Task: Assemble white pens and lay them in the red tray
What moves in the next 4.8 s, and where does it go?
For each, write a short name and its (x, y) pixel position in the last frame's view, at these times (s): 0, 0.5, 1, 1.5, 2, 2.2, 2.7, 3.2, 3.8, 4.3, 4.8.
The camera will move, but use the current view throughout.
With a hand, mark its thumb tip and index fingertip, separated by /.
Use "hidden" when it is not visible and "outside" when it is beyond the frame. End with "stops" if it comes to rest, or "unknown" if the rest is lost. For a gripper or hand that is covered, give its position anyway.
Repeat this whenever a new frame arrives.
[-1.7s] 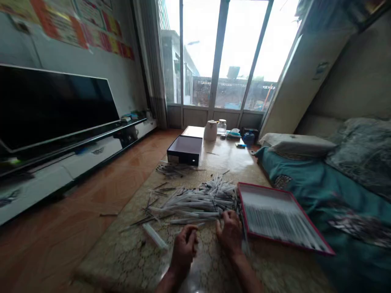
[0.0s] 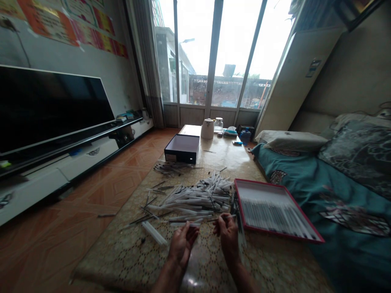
thin pen refill: (224, 216) (208, 225) hidden hidden hidden hidden hidden hidden hidden hidden hidden
left hand: (190, 223)/(190, 224) (194, 224)/(195, 225) (190, 224)/(191, 222) (192, 215)/(192, 217) (194, 227)/(193, 226) (193, 226)/(192, 226) (195, 227)/(193, 226) stops
right hand: (220, 216)/(219, 218) (213, 222)/(212, 225) (228, 211)/(226, 208) (223, 204)/(220, 204) (210, 228)/(210, 226) (207, 230)/(207, 227) (206, 231)/(205, 228) (207, 230)/(205, 229) (208, 229)/(206, 237) stops

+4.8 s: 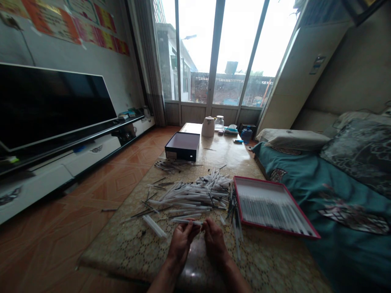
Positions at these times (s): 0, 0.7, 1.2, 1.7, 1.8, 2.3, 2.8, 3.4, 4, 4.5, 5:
white pen barrel: (189, 221) (188, 222) (189, 222) (189, 223) (189, 222) (199, 213) (212, 205) (212, 208) (202, 226) (200, 227) (202, 231)
translucent pen cap: hidden hidden hidden hidden hidden hidden hidden (190, 202) (188, 222) (188, 225) hidden
left hand: (194, 222)/(193, 221) (194, 222)/(192, 221) (194, 223)/(193, 221) (194, 224)/(194, 222) (194, 224)/(194, 222) (200, 218)/(197, 215) (204, 193)/(207, 195) (193, 202)/(193, 199) (187, 221)/(185, 220) (193, 223)/(192, 225) (193, 233)/(191, 241)
right hand: (205, 223)/(203, 231) (205, 223)/(203, 230) (206, 224)/(203, 231) (206, 224)/(202, 232) (207, 224)/(201, 223) (209, 222)/(202, 218) (216, 219)/(214, 216) (215, 220)/(212, 216) (211, 231)/(208, 230) (208, 231)/(209, 233) (212, 232)/(213, 235)

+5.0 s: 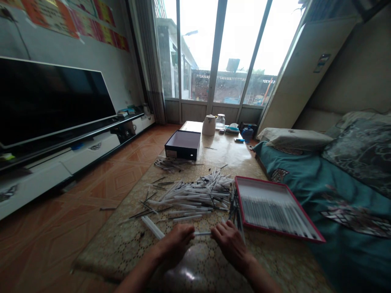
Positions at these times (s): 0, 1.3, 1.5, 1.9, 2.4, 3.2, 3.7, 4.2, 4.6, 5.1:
white pen barrel: (203, 234) (294, 215) (291, 214) (301, 221) hidden hidden hidden hidden hidden hidden
white pen barrel: hidden hidden hidden hidden hidden (195, 213) (185, 218) stops
thin pen refill: hidden hidden hidden hidden hidden hidden (213, 197) (220, 196) (222, 213) (218, 218)
left hand: (194, 236)/(191, 243) (194, 225)/(195, 220) (194, 226)/(196, 222) (193, 226)/(196, 222) (193, 226)/(197, 222) (198, 219)/(195, 213) (192, 217)/(190, 218) (189, 216)/(188, 217) (187, 218)/(188, 218) (190, 219)/(190, 219)
right hand: (213, 234)/(214, 237) (295, 214)/(296, 217) (292, 215)/(292, 218) (263, 204)/(262, 204) (210, 204)/(206, 201) (209, 220)/(204, 219) (216, 200)/(214, 201) (215, 199)/(215, 203) (215, 215)/(213, 215) (213, 219)/(212, 218)

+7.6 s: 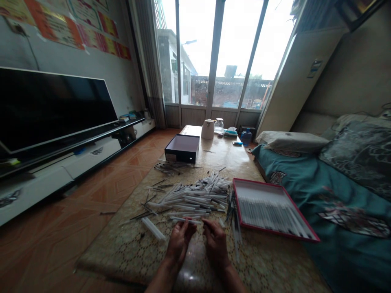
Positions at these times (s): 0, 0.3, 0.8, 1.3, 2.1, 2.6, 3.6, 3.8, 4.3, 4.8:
right hand: (206, 227)/(203, 221) (203, 227)/(203, 225) (203, 227)/(203, 225) (206, 225)/(203, 234) (205, 225)/(201, 232) (203, 226)/(201, 232) (204, 225)/(201, 232) (204, 225)/(201, 233) (204, 226)/(201, 234) (209, 221)/(203, 217)

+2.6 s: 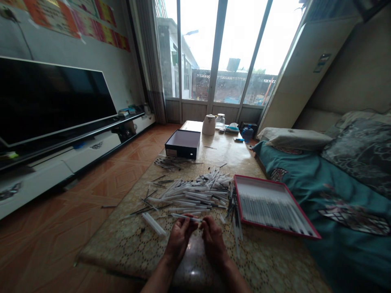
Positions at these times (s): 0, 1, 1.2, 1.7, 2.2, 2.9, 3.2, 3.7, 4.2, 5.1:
white pen barrel: (187, 217) (187, 218) (188, 217) (188, 218) (190, 218) (207, 208) (206, 209) (202, 212) (197, 219) (197, 219)
translucent pen cap: hidden hidden hidden hidden hidden hidden hidden (186, 202) (183, 211) (184, 214)
left hand: (190, 218)/(190, 217) (190, 218)/(191, 217) (190, 219)/(191, 217) (191, 220)/(192, 218) (192, 219)/(192, 216) (189, 187)/(193, 187) (194, 185)/(197, 187) (188, 201)/(187, 199) (187, 214)/(186, 208) (188, 213)/(188, 214)
right hand: (204, 222)/(202, 228) (206, 222)/(202, 228) (206, 222)/(202, 229) (205, 222)/(202, 230) (211, 218)/(204, 213) (212, 218)/(208, 214) (212, 218)/(208, 214) (210, 224)/(204, 217) (205, 225)/(202, 222) (204, 225)/(200, 224)

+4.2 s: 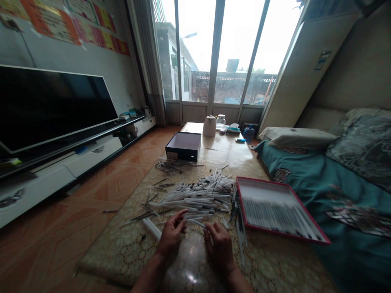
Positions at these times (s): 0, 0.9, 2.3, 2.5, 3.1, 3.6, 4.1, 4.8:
white pen barrel: (199, 225) (198, 225) (201, 228) (201, 228) (213, 214) hidden hidden hidden
translucent pen cap: (184, 216) (186, 219) (193, 222) (194, 223) hidden hidden hidden hidden
left hand: (189, 220)/(187, 213) (190, 218)/(189, 219) (194, 220)/(194, 220) (196, 220)/(196, 222) (194, 221)/(194, 218) (194, 226)/(196, 225) (194, 227)/(196, 226) (197, 229)/(198, 226)
right hand: (207, 231)/(204, 227) (206, 231)/(202, 229) (202, 231)/(204, 237) (205, 232)/(208, 237) (219, 219)/(215, 226) (246, 203)/(245, 208) (238, 217)/(235, 217) (223, 230)/(216, 228)

